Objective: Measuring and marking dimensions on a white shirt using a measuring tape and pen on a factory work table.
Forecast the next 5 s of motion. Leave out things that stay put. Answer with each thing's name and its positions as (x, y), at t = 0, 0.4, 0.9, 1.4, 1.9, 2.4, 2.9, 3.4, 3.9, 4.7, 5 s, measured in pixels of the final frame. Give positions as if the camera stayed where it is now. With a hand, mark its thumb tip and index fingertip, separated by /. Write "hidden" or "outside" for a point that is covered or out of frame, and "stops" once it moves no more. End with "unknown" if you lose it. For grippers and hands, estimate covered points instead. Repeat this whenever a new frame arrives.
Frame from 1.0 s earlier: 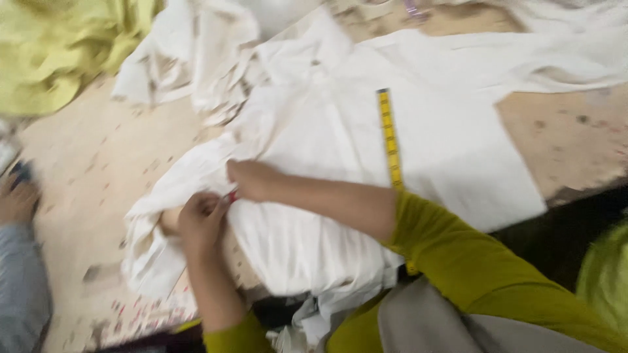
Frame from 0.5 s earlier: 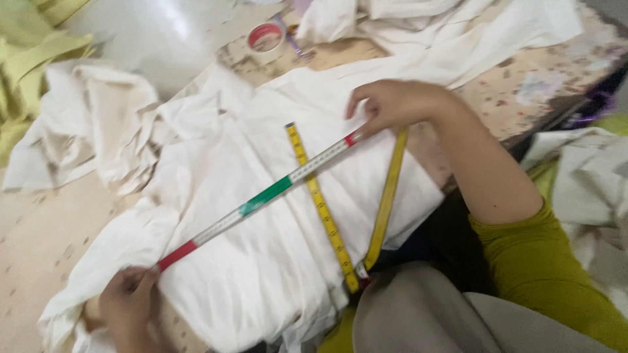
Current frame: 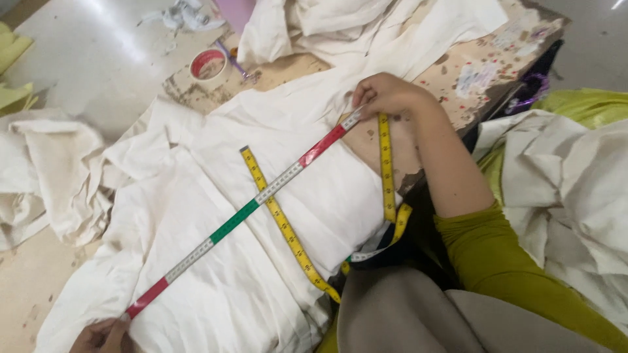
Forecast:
multicolored measuring tape: (322, 147) (321, 147) (320, 147) (324, 158) (265, 235) (325, 220) (321, 265) (375, 253) (390, 169) (394, 173) (400, 176)
white long-sleeved collared shirt: (231, 216) (231, 216) (231, 216) (231, 216) (231, 216) (231, 216) (231, 216) (245, 211) (243, 211) (249, 204) (251, 206)
left hand: (131, 307)/(126, 311) (125, 320)/(118, 325) (124, 319)/(117, 326) (118, 325)/(113, 330) (237, 268)/(232, 262) (237, 247)/(238, 236) (227, 268)/(228, 251) (273, 242)/(248, 216) (249, 219)/(239, 203) (247, 204)/(230, 183) (245, 207)/(230, 183)
right hand: (360, 120)/(356, 111) (355, 120)/(357, 111) (354, 121)/(355, 108) (367, 129)/(364, 120) (250, 269)/(215, 221) (255, 187)/(270, 183) (311, 250)/(299, 241) (311, 136)/(324, 134) (318, 124)/(321, 114) (327, 132)/(328, 103) (326, 136)/(331, 100)

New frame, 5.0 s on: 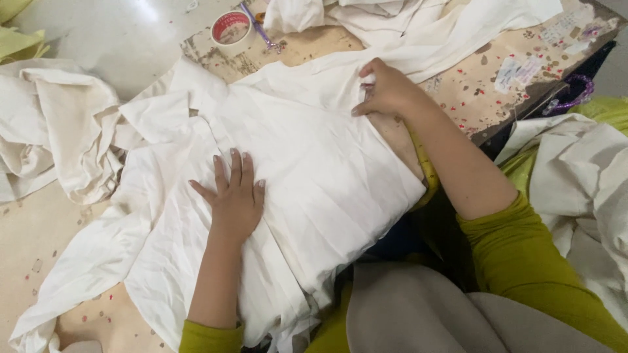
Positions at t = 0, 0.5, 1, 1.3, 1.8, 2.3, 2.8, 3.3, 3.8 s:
multicolored measuring tape: (426, 167) (361, 91) hidden hidden hidden hidden hidden hidden hidden
white long-sleeved collared shirt: (265, 181) (257, 180) (252, 200) (250, 197) (249, 196) (254, 191) (255, 189) (255, 180) (256, 180)
left hand: (260, 182)/(247, 155) (272, 212)/(251, 196) (294, 266)/(271, 255) (290, 269)/(267, 242) (279, 267)/(268, 246) (294, 261)/(279, 241) (293, 257)/(274, 235) (189, 124)/(197, 111) (187, 109)/(188, 102)
right hand: (353, 116)/(362, 78) (347, 113)/(353, 104) (224, 134)/(226, 129) (212, 129)/(212, 123) (198, 113)/(202, 116) (209, 114)/(209, 114) (214, 111)/(207, 113) (215, 114)/(210, 114) (210, 111)/(208, 109)

